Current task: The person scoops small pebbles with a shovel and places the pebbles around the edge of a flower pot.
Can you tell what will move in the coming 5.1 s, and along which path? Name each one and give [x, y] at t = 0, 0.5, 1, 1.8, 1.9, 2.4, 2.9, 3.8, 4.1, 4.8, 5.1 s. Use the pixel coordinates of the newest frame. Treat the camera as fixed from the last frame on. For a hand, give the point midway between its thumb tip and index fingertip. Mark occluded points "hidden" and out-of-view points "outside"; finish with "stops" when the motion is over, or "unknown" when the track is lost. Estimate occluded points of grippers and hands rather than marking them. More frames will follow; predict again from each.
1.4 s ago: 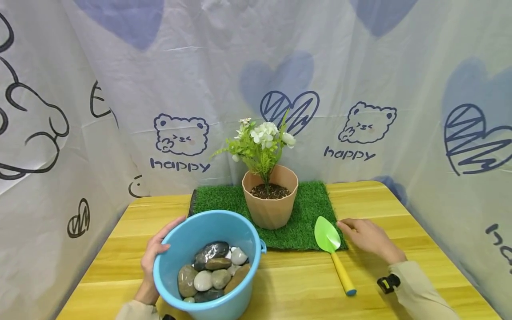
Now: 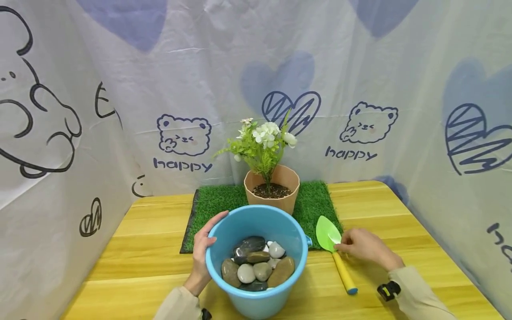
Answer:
blue plastic bucket: [257, 258] [271, 257] [276, 257] stops
green shovel with yellow handle: [334, 250] [335, 250] [336, 247] [334, 219] [332, 217] [324, 212] [309, 224] [305, 229] [305, 229] [306, 230] [305, 237]
left hand: [221, 222] [233, 222] [240, 218] [247, 209] stops
right hand: [331, 245] [333, 259] [336, 258] [336, 227] [334, 225] [330, 221] [318, 228] [315, 230] stops

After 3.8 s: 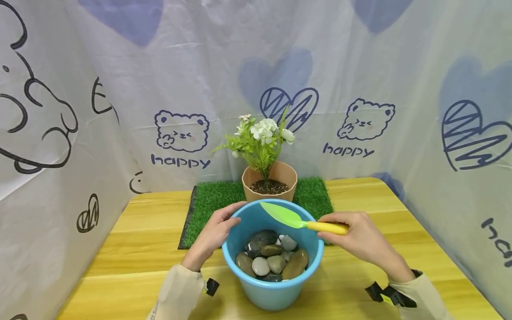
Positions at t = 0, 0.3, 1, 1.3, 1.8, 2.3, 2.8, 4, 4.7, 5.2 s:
green shovel with yellow handle: [302, 224] [302, 224] [303, 225] [302, 232] [300, 247] [299, 246] [294, 243] [281, 235] [278, 229] [279, 229]
brown oval pebble: [271, 250] [271, 250] [271, 250] [271, 250] [271, 250] [273, 250] [265, 246] [255, 238] stops
right hand: [311, 226] [312, 226] [311, 225] [311, 228] [309, 236] [308, 236] [297, 237] [287, 230] [285, 222] [284, 223]

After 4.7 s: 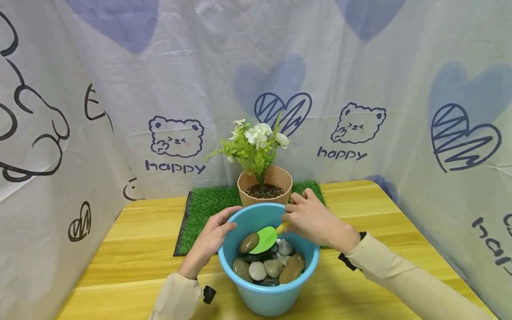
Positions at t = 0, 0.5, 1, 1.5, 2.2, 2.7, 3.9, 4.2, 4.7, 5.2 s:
green shovel with yellow handle: [274, 233] [275, 233] [272, 234] [274, 231] [273, 231] [275, 229] [284, 221] [288, 214] [290, 204] [292, 193]
brown oval pebble: [249, 243] [248, 243] [242, 245] [242, 238] [241, 238] [243, 234] [251, 225] [255, 217] [258, 205] [261, 191]
right hand: [281, 226] [279, 226] [278, 226] [281, 221] [279, 222] [282, 220] [292, 213] [296, 208] [298, 199] [299, 190]

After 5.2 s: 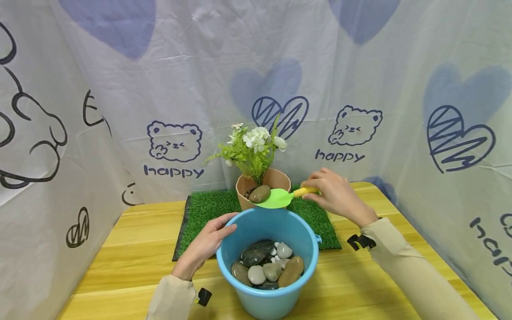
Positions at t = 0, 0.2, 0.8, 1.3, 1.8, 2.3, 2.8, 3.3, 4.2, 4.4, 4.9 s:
green shovel with yellow handle: [290, 196] [290, 191] [286, 190] [284, 190] [277, 190] [273, 189] [275, 188] [278, 189] stops
right hand: [297, 192] [297, 188] [292, 187] [289, 187] [282, 186] [277, 186] [278, 186] stops

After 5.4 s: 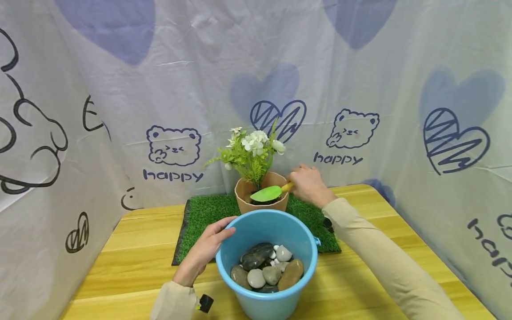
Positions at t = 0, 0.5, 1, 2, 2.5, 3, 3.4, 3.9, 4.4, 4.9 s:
green shovel with yellow handle: [280, 190] [279, 187] [281, 187] [280, 188] [280, 192] [280, 200] [283, 209] [284, 210] [284, 223] [287, 231]
right hand: [285, 188] [283, 187] [287, 187] [286, 188] [287, 191] [287, 198] [289, 205] [290, 205] [290, 217] [292, 223]

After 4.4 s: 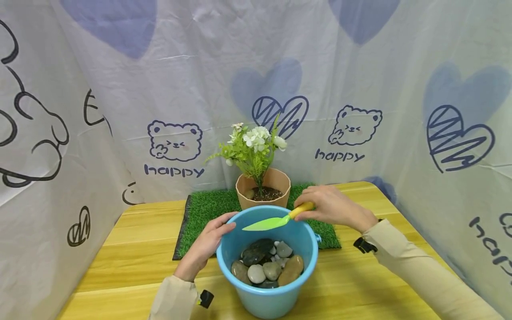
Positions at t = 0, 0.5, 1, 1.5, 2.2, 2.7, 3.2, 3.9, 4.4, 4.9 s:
green shovel with yellow handle: [285, 220] [288, 228] [291, 237] [289, 238] [281, 240] [279, 238] [274, 239] [269, 235] stops
large dark gray pebble: [257, 251] [257, 251] [257, 251] [257, 251] [255, 250] [251, 249] [250, 248] [247, 247] [243, 248] [242, 246]
right hand: [291, 214] [293, 220] [296, 227] [296, 229] [285, 232] [284, 231] [278, 231] [272, 227] [269, 225] [269, 222]

